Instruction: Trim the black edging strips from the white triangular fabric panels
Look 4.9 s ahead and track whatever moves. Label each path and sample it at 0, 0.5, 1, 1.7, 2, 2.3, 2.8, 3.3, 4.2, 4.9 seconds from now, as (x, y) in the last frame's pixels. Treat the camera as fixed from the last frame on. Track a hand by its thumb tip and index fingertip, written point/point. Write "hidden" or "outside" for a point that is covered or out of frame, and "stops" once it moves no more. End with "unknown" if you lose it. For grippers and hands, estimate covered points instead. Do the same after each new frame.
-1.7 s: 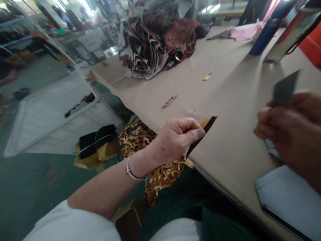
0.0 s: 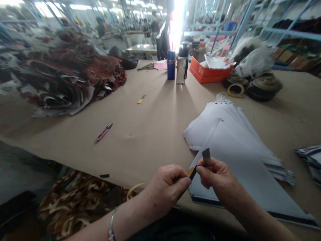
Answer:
small knife with yellow handle: (207, 159) (236, 164) (264, 167) (300, 199) (320, 217) outside outside outside (305, 239) (320, 183)
black adhesive edging strip: (191, 176) (190, 199) (204, 167) (233, 203) (252, 210) (270, 217) (278, 220) (269, 210) (261, 216) (254, 180)
white triangular fabric panel with black edge: (238, 174) (238, 174) (238, 174) (258, 209) (275, 235) (266, 217) stops
left hand: (191, 180)/(188, 191) (176, 184)/(182, 177) (198, 176)/(194, 186) (223, 199)/(219, 210) (239, 208)/(237, 217) (254, 216)/(252, 228) (271, 228)/(270, 220) (275, 215)/(269, 230) (244, 209)/(247, 221) (229, 181)/(222, 185)
right hand: (196, 166)/(197, 171) (201, 189)/(200, 191) (250, 165)/(245, 162) unknown

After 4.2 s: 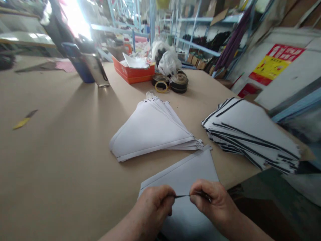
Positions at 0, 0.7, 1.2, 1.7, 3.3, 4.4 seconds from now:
small knife with yellow handle: (203, 195) (215, 142) (212, 139) (210, 141) (211, 143) (174, 166)
black adhesive edging strip: (182, 196) (184, 160) (184, 159) (183, 160) (143, 182) (138, 183)
left hand: (171, 199)/(175, 208) (161, 178)/(157, 185) (160, 177)/(157, 184) (159, 178)/(156, 185) (95, 215)/(81, 233) (92, 216)/(75, 236)
right hand: (193, 197)/(195, 204) (210, 142)/(208, 143) (209, 142)/(206, 141) (209, 144)/(207, 144) (204, 148)/(206, 146) (168, 169)/(174, 170)

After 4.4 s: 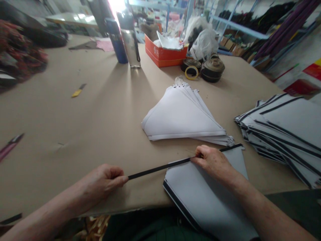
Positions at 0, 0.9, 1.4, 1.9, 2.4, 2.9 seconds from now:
small knife with yellow handle: (199, 155) (189, 156) (189, 155) (175, 158) (181, 172) (182, 160)
black adhesive edging strip: (181, 162) (183, 160) (207, 157) stops
tan backing paper strip: hidden (135, 174) (123, 178) (121, 178) (122, 165) (126, 165)
left hand: (128, 179)/(116, 189) (90, 186)/(75, 199) (50, 191)/(39, 213) (77, 178)/(82, 167) (167, 162)/(158, 166) (161, 161)/(159, 165)
right hand: (193, 157)/(198, 160) (186, 158)/(190, 160) (184, 159)/(189, 159) (170, 160)/(174, 157) (177, 165)/(178, 172) (182, 160)/(184, 165)

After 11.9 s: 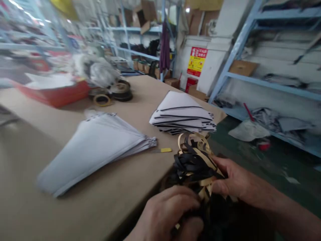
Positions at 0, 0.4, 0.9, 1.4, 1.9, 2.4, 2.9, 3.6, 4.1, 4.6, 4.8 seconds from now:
tangled bundle of black and tan strips: (197, 171) (141, 187) (142, 188) (109, 234) (123, 236) (166, 219) (174, 190) (174, 183) (171, 184) (176, 187) (178, 190)
right hand: (212, 187)/(192, 164) (146, 197)/(142, 167) (135, 230)/(134, 183) (144, 233)/(128, 199) (151, 228)/(161, 165) (183, 206)/(140, 174) (177, 167)/(161, 160) (172, 172)/(172, 179) (168, 182)/(164, 184) (196, 165)/(184, 164) (169, 168)/(158, 168)

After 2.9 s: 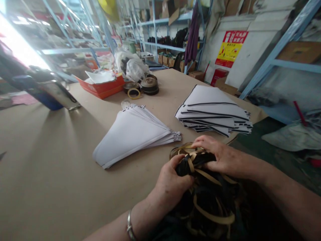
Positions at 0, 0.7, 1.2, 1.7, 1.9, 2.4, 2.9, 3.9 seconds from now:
tangled bundle of black and tan strips: (206, 187) (204, 180) (202, 181) (208, 185) (211, 189) (213, 193) (209, 189) (203, 191)
left hand: (196, 177)/(190, 157) (197, 178)/(193, 158) (198, 180)/(192, 161) (196, 178)/(192, 160) (199, 183)/(193, 157) (198, 185)/(198, 166) (198, 183)/(194, 159) (203, 189)/(192, 157)
right hand: (209, 166)/(193, 155) (203, 170)/(203, 176) (200, 179)/(194, 179) (237, 168)/(224, 164) (202, 165)/(191, 162) (190, 159)/(188, 166) (207, 113)/(195, 104) (194, 184)/(197, 191)

